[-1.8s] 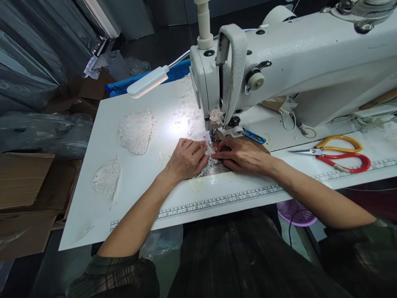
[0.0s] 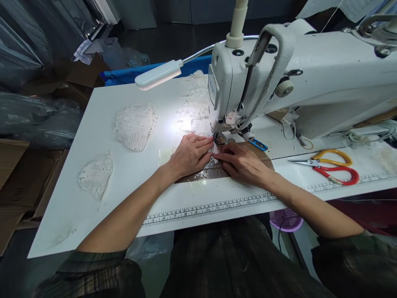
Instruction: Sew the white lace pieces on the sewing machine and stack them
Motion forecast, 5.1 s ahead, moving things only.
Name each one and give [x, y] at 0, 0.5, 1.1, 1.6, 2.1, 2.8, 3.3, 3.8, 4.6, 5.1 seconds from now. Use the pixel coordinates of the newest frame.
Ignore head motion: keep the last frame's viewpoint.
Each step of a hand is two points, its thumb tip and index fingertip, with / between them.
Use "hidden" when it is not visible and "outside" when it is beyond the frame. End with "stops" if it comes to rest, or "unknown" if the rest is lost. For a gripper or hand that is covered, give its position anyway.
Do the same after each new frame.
white lace piece: [202, 142] [204, 138] [203, 133] [202, 130] [201, 132] stops
blue thread snips: [257, 144] [257, 144] [257, 144] [257, 144] [257, 144] [257, 144] [257, 144] [257, 144] [244, 149] [222, 142]
left hand: [212, 155]/[218, 147] [211, 153]/[216, 147] [210, 149]/[216, 142] [210, 143]/[210, 135] [214, 152]/[216, 150] [215, 148]/[214, 151] [212, 153]/[215, 154] [212, 153]/[215, 153] [217, 149]/[216, 147] [215, 144]/[209, 136]
right hand: [224, 162]/[213, 159] [223, 160]/[212, 157] [224, 157]/[213, 152] [232, 145]/[224, 141] [234, 146]/[226, 145] [226, 153]/[216, 147] [229, 150]/[217, 145] [229, 153]/[216, 147] [243, 153]/[243, 155] [221, 145]/[223, 144]

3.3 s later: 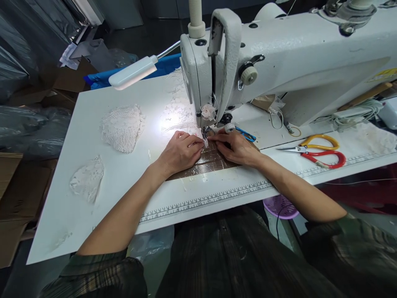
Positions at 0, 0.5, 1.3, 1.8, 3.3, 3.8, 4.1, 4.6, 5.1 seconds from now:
white lace piece: [189, 129] [187, 129] [185, 128] [187, 130] [196, 144] [199, 145] [199, 145] [200, 147] [198, 148]
blue thread snips: [245, 134] [245, 134] [228, 142] [208, 137] [262, 130] [263, 136] stops
left hand: [201, 149]/[204, 150] [200, 148]/[204, 148] [205, 144]/[204, 142] [202, 139]/[196, 132] [200, 141]/[201, 138] [203, 143]/[204, 142] [204, 146]/[205, 143] [203, 144]/[204, 145] [200, 140]/[201, 141]
right hand: [217, 145]/[206, 140] [217, 147]/[205, 143] [230, 146]/[231, 148] [209, 140]/[212, 139] [258, 132]/[263, 133] [219, 133]/[217, 135] [248, 119]/[241, 118] [221, 141]/[213, 144] [224, 140]/[214, 140]

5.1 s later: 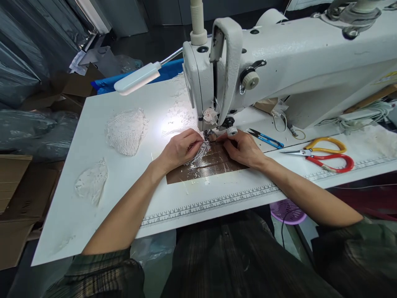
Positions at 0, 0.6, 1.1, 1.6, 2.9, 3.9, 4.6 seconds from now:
white lace piece: [200, 151] [200, 147] [200, 140] [194, 135] [183, 127] [188, 124] [184, 125]
left hand: [202, 143]/[204, 144] [204, 147]/[203, 149] [205, 151]/[205, 152] [202, 153]/[205, 150] [203, 146]/[204, 139] [191, 129]/[193, 124] [125, 144]/[128, 149]
right hand: [227, 143]/[216, 143] [218, 149]/[207, 145] [218, 152]/[207, 150] [217, 153]/[206, 148] [265, 126]/[259, 116] [270, 143]/[265, 137] [271, 143]/[266, 137]

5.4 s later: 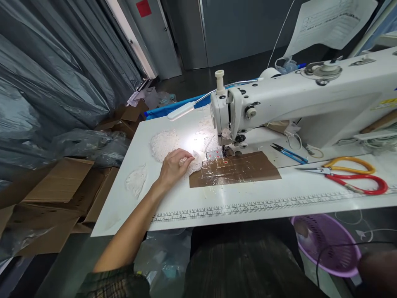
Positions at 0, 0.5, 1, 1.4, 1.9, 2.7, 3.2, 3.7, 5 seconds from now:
white lace piece: [193, 163] [207, 183] [197, 179] [209, 189] [212, 174] [217, 178] [211, 168] [213, 160] [213, 157]
left hand: [193, 159]/[192, 161] [209, 168]/[211, 156] [207, 171]/[211, 166] [210, 166]/[213, 161] [217, 166]/[220, 166] [219, 171]/[218, 172] [222, 153]/[215, 149] [218, 169]/[220, 169] [220, 172]/[221, 174]

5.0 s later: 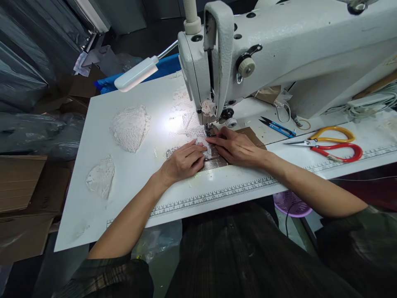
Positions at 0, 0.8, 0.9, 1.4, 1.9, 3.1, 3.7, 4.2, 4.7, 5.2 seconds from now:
white lace piece: [194, 142] [195, 142] [194, 142] [195, 143] [196, 146] [197, 140] [196, 138] [195, 136] [193, 131] [193, 127]
left hand: [204, 158]/[205, 160] [203, 157]/[204, 160] [202, 157]/[204, 160] [203, 158]/[204, 161] [202, 159]/[204, 145] [203, 146]/[206, 137] [203, 146]/[208, 136] [203, 147]/[208, 137] [202, 144]/[208, 140] [204, 147]/[208, 145]
right hand: [217, 147]/[206, 140] [222, 159]/[210, 163] [223, 156]/[209, 159] [221, 153]/[207, 153] [221, 157]/[207, 156] [219, 153]/[206, 151] stops

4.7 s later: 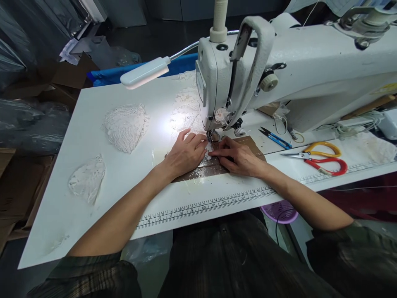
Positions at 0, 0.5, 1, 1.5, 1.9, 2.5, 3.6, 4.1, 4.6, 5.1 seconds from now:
blue thread snips: [276, 138] [276, 138] [276, 138] [276, 138] [276, 138] [276, 138] [272, 134] [225, 141] [210, 139] [229, 141]
left hand: [204, 150]/[210, 146] [206, 152]/[210, 151] [206, 150]/[210, 145] [207, 145]/[207, 140] [207, 148]/[207, 149] [209, 153]/[209, 151] [209, 149]/[212, 147] [208, 145]/[203, 136] [205, 142]/[202, 133] [210, 144]/[205, 135]
right hand: [219, 159]/[208, 159] [220, 158]/[208, 157] [220, 153]/[209, 151] [228, 145]/[217, 141] [226, 147]/[220, 145] [225, 157]/[213, 157] [272, 137]/[273, 143] [223, 144]/[225, 149] [209, 142]/[214, 140] [228, 142]/[232, 143]

